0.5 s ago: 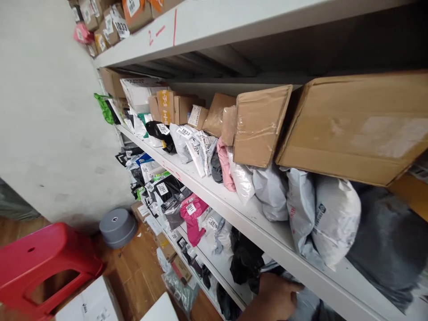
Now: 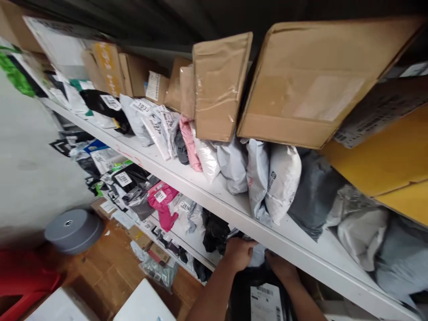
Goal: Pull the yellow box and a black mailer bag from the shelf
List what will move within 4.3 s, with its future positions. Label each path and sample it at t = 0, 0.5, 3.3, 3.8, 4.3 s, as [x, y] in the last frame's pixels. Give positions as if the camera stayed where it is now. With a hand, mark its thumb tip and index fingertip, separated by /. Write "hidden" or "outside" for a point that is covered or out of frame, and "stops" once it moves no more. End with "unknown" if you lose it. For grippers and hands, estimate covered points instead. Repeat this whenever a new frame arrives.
black mailer bag with white label: [259, 299] [254, 305] outside outside outside
left hand: [252, 248]/[257, 244] [253, 245]/[254, 240] outside [293, 278]/[286, 261] [271, 301]/[278, 295]

